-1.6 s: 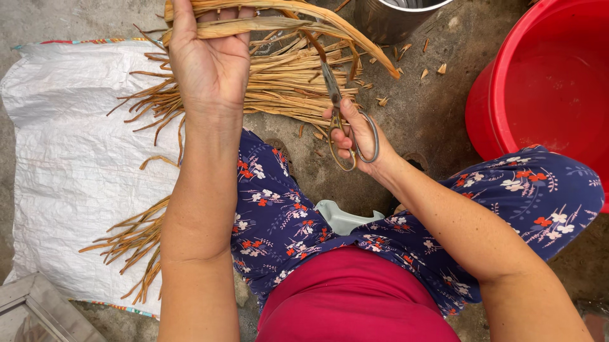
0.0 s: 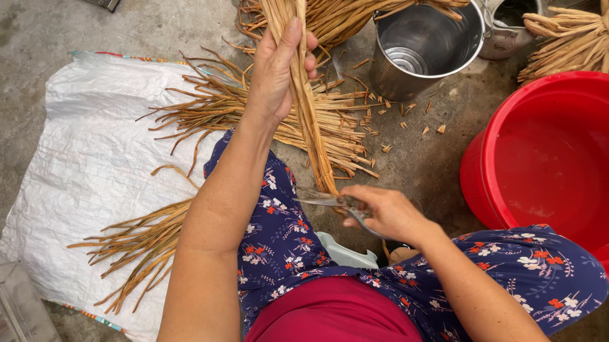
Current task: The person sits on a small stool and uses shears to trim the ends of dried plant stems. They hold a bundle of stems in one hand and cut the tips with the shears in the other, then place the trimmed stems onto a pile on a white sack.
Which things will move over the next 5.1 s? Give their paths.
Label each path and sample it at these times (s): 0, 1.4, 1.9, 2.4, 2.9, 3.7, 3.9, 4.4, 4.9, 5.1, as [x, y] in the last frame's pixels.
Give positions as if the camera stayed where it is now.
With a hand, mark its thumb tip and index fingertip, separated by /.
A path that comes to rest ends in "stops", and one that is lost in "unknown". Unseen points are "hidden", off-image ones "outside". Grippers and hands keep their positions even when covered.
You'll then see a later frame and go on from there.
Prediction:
metal shears: [344, 202] hidden hidden [514, 177] [505, 155] [471, 130] [469, 130] [441, 112] [470, 87] [454, 92]
small bundle of dried stems: [299, 81] hidden [149, 207] [186, 216] hidden hidden hidden hidden hidden hidden
small bundle of dried stems: hidden hidden hidden hidden hidden [285, 124] [285, 116] [270, 58] [406, 111] [400, 117]

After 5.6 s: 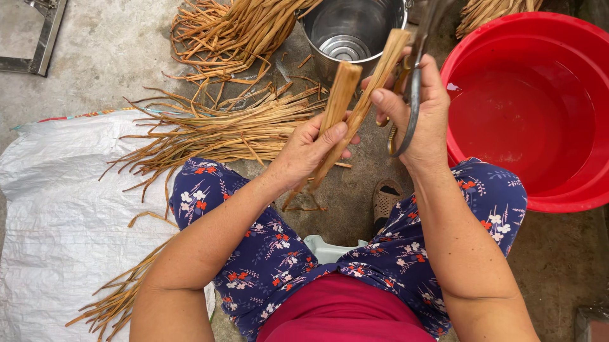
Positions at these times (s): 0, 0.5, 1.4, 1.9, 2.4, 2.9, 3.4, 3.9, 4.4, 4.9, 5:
metal shears: [414, 66] [433, 63] [352, 108] [350, 109] [375, 100] [407, 104] [409, 89] [382, 100] [342, 124] [359, 109] [379, 110]
small bundle of dried stems: [341, 119] [334, 128] [314, 118] [317, 118] [314, 123] [313, 126] [322, 138] [309, 129] [309, 124] [306, 124] [309, 129]
left hand: [342, 126]/[355, 117] [343, 131]/[352, 122] [323, 108]/[325, 95] [327, 111]/[333, 100] [328, 118]/[332, 105] [336, 131]/[335, 114] [332, 129]/[347, 109] [321, 120]/[329, 114] [315, 114]/[326, 108] [318, 112]/[326, 109] [323, 114]/[327, 107]
right hand: [371, 91]/[393, 54] [381, 86]/[407, 53] [324, 142]/[346, 95] [323, 138]/[341, 104] [345, 125]/[359, 105] [350, 121]/[378, 97] [358, 114]/[379, 83] [339, 130]/[359, 97] [316, 148]/[334, 118] [332, 132]/[344, 115] [337, 128]/[354, 105]

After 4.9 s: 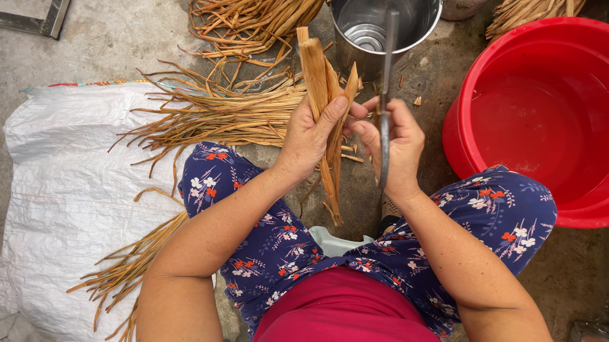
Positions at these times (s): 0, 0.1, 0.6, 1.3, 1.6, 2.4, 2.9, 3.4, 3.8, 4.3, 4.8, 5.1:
metal shears: [384, 103] [406, 106] [438, 91] [440, 74] [412, 82] [360, 109] [362, 109] [364, 110] [362, 112] stops
small bundle of dried stems: [327, 114] [329, 119] [350, 136] [344, 138] [332, 122] [327, 115] [329, 116] [329, 119] [327, 118] stops
left hand: [341, 102]/[349, 100] [346, 104]/[350, 97] [363, 127]/[371, 104] [363, 125]/[368, 123] [349, 109]/[349, 105] [342, 97]/[337, 93] [346, 102]/[342, 97] [344, 108]/[338, 103] [342, 108]/[336, 101] [339, 109]/[335, 97] stops
right hand: [354, 125]/[367, 108] [360, 120]/[380, 98] [386, 107]/[410, 77] [395, 107]/[402, 74] [368, 109]/[388, 78] [333, 132]/[351, 110] [335, 132]/[349, 109] [333, 139]/[353, 110] [339, 133]/[347, 117] [333, 142]/[355, 111] [332, 146]/[354, 111] [337, 136]/[348, 114]

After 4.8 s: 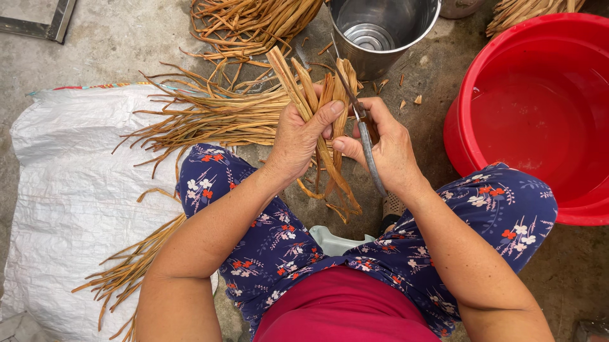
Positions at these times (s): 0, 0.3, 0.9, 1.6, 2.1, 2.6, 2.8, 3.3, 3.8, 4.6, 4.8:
metal shears: [358, 110] [358, 106] [353, 119] [357, 111] [406, 85] [387, 91] [402, 86] [374, 112] [358, 114] [358, 110] [394, 95]
small bundle of dried stems: [323, 116] [324, 116] [311, 113] [321, 117] [321, 120] [342, 129] [338, 127] [325, 121] [324, 121] [336, 121] [342, 124]
left hand: [336, 106]/[333, 93] [337, 104]/[336, 94] [325, 96]/[326, 91] [333, 103]/[333, 93] [336, 104]/[344, 100] [366, 140]/[352, 92] [363, 132]/[353, 93] [345, 112]/[336, 96] [345, 108]/[341, 104] [351, 123]/[346, 100] [362, 126]/[358, 106]
right hand: [331, 144]/[353, 110] [336, 135]/[347, 113] [330, 150]/[347, 117] [335, 138]/[348, 114] [367, 106]/[383, 89] [349, 116]/[367, 87] [358, 113]/[377, 84] [343, 129]/[364, 95] [333, 140]/[350, 113] [341, 122]/[353, 97] [361, 104]/[376, 81]

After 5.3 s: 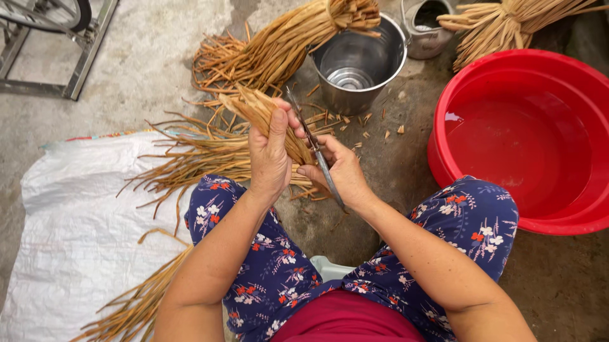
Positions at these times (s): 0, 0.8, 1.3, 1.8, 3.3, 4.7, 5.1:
metal shears: [315, 147] [405, 81] [420, 111] [334, 170] [323, 156] [324, 163] [401, 103]
small bundle of dried stems: [281, 131] [346, 142] [231, 87] [211, 85] [228, 97] [223, 99] [228, 113]
left hand: [280, 113]/[287, 104] [355, 171]/[365, 175] [186, 87]/[194, 79] [154, 96]/[161, 86] [174, 98]/[182, 89] [159, 101]/[170, 84] [233, 106]/[245, 102]
right hand: [299, 169]/[307, 140] [379, 107]/[396, 74] [402, 122]/[398, 111] [337, 173]/[319, 177] [331, 154]/[310, 168] [334, 160]/[319, 178] [365, 115]/[381, 102]

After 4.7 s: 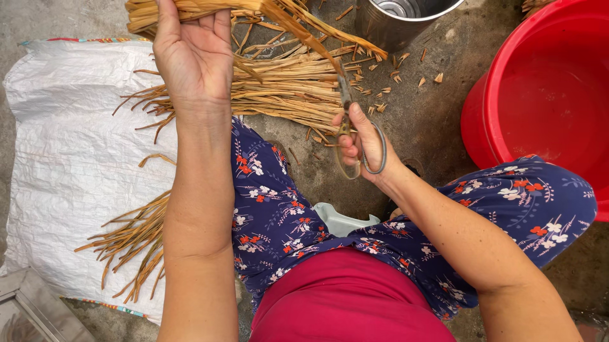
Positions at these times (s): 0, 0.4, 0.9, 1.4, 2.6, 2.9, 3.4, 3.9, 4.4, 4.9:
metal shears: [347, 106] [463, 44] [380, 95] [335, 178] [486, 54] [494, 74] [505, 101] [512, 121] [506, 109] [513, 131]
small bundle of dried stems: [238, 8] [244, 27] [343, 79] [276, 52] [286, 72] [219, 149] [159, 218] hidden hidden hidden
left hand: outside [251, 18]/[266, 15] [319, 29]/[343, 27] outside [313, 35]/[317, 12] unknown
right hand: [359, 105]/[338, 123] [413, 54]/[437, 39] [360, 119]/[368, 99] [340, 193]/[336, 177] [441, 73]/[459, 45] unknown

